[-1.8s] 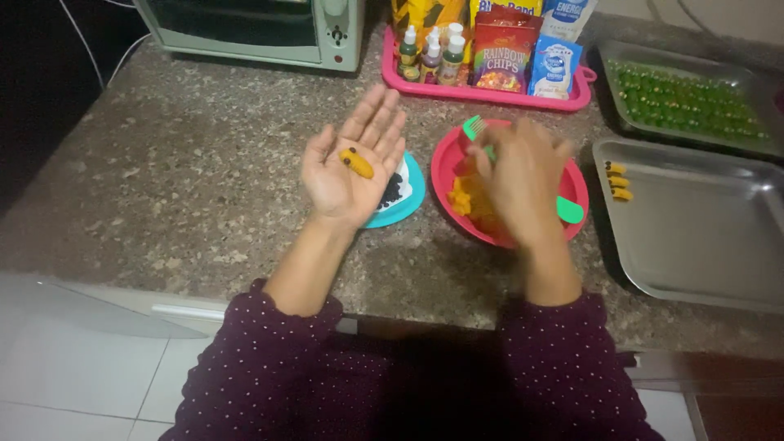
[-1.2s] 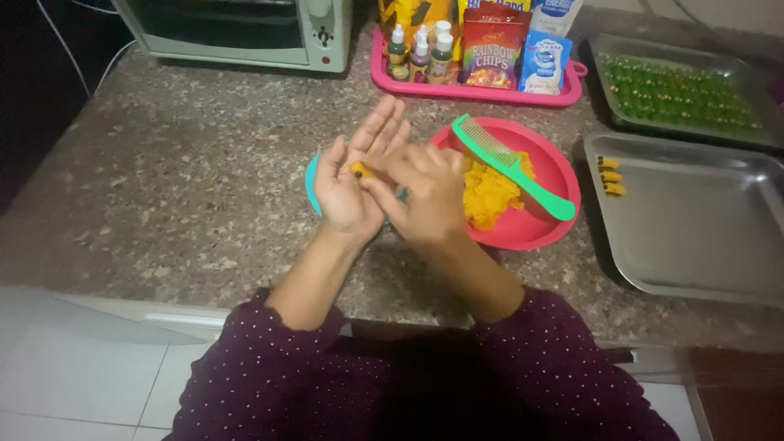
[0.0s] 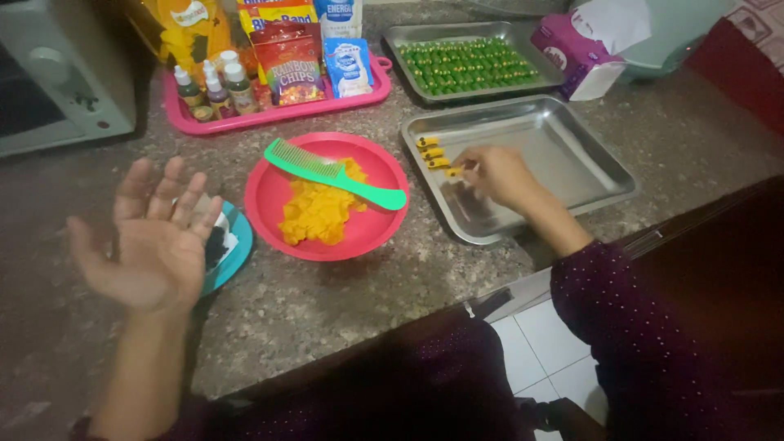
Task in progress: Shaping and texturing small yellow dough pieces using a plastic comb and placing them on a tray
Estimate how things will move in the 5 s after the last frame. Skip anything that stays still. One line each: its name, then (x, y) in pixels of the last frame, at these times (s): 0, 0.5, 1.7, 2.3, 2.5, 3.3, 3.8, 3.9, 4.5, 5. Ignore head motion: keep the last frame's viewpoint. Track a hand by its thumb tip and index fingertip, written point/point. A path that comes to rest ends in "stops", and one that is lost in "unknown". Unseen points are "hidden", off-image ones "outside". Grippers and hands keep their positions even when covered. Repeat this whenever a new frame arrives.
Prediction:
left hand: (76, 223)/(146, 165) (79, 222)/(151, 166) (83, 213)/(165, 165) (158, 193)/(205, 163) (184, 183)/(217, 153) (289, 171)/(290, 158) (281, 172)/(289, 160) (280, 171)/(290, 160) (256, 169)/(266, 156) (267, 172)/(270, 159)
right hand: (459, 174)/(456, 167) (447, 172)/(446, 171) (287, 226)/(294, 232) (307, 207)/(297, 193) (321, 200)/(312, 182) (281, 184)/(278, 161) (276, 188)/(274, 170) (281, 187)/(283, 173) (297, 164)/(292, 159) (297, 166)/(283, 155)

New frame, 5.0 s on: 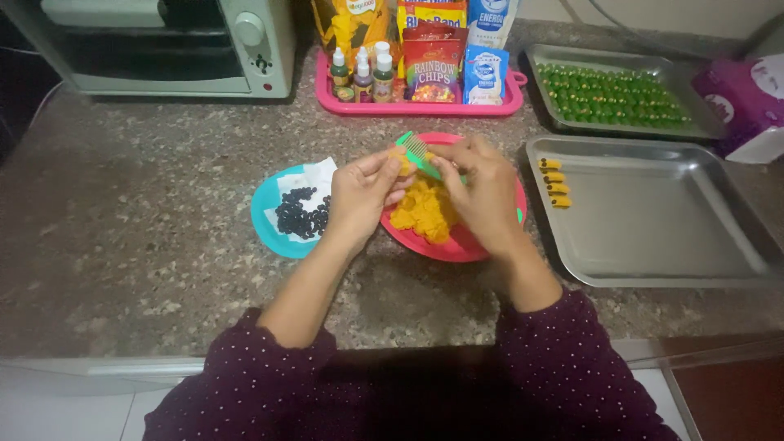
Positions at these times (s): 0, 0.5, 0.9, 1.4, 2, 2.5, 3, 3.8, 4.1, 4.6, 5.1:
yellow dough roll: (404, 164) (403, 168) (398, 173) (410, 180) hidden hidden hidden (350, 205) (340, 198) (350, 199) (358, 200)
left hand: (400, 160)/(402, 149) (398, 162)/(403, 158) (413, 175)/(416, 170) (403, 167)/(421, 163) (377, 164)/(409, 156) (331, 121)/(388, 108) (313, 137)/(384, 124) (308, 148)/(339, 155) (330, 147)/(360, 133) (324, 159)/(349, 123) (323, 149)/(360, 135)
right hand: (433, 162)/(424, 148) (404, 184)/(400, 149) (406, 190)/(399, 163) (415, 178)/(410, 163) (339, 257)/(285, 165) (354, 204)/(276, 94) (305, 211)/(289, 130) (339, 147)/(310, 64) (378, 153)/(312, 84) (312, 219)/(249, 135) (341, 128)/(318, 49)

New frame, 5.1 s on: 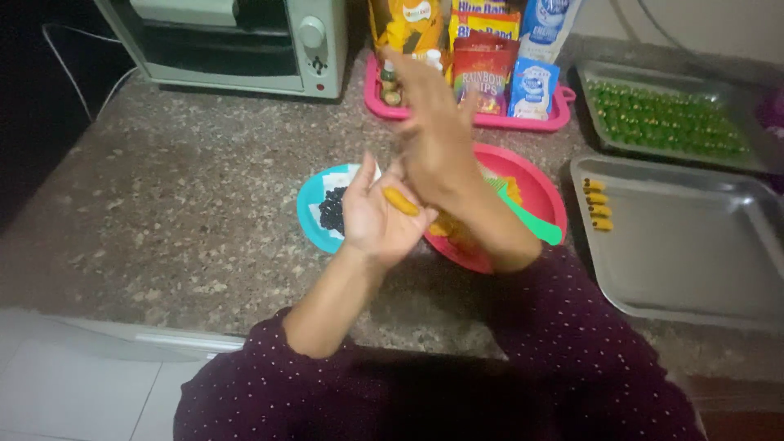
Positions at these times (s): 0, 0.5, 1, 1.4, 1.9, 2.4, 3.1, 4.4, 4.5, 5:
yellow dough roll: (401, 201) (406, 203) (402, 206) (403, 195) (417, 190) (467, 151) (473, 168) (464, 193) (469, 195) (466, 184)
green plastic comb: (512, 205) (512, 205) (512, 205) (512, 205) (512, 205) (512, 205) (463, 209) (471, 215) (470, 215) (455, 204)
left hand: (372, 149)/(409, 139) (406, 160)/(425, 139) (370, 152)/(421, 136) (386, 149)/(425, 132) (372, 151)/(407, 131) (408, 161)/(402, 141) (417, 168)/(443, 156) (451, 197)/(444, 168) (447, 192)/(438, 166) (436, 183)/(428, 159)
right hand: (397, 132)/(383, 54) (408, 121)/(362, 68) (370, 151)/(351, 80) (403, 123)/(380, 70) (413, 198)/(419, 178) (461, 163)/(466, 148) (462, 182)/(468, 166) (461, 129)/(450, 116) (471, 122)/(451, 112) (461, 201)/(465, 176)

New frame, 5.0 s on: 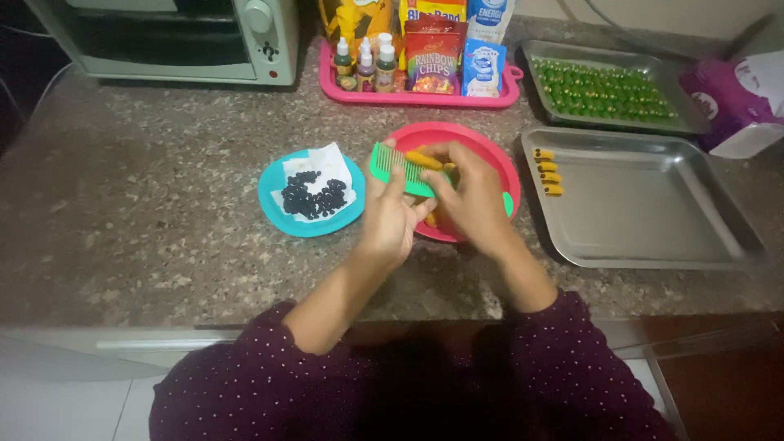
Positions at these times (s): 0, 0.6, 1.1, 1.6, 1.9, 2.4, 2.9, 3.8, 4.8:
yellow dough roll: (424, 160) (399, 153) (255, 132) (256, 167) (257, 169) (272, 175) (298, 185) (276, 181) (279, 179)
green plastic comb: (414, 179) (449, 182) stops
left hand: (396, 163)/(387, 141) (355, 142)/(366, 112) (236, 97)/(259, 68) (234, 141)/(260, 115) (233, 144)/(261, 116) (253, 150)/(281, 122) (286, 161)/(316, 134) (268, 150)/(283, 125) (256, 158)/(284, 126)
right hand: (421, 177)/(423, 153) (402, 161)/(405, 150) (349, 159)/(346, 150) (333, 174)/(335, 173) (319, 174)/(322, 175) (305, 163)/(309, 161) (292, 174)/(289, 171) (328, 150)/(326, 138) (318, 163)/(329, 160)

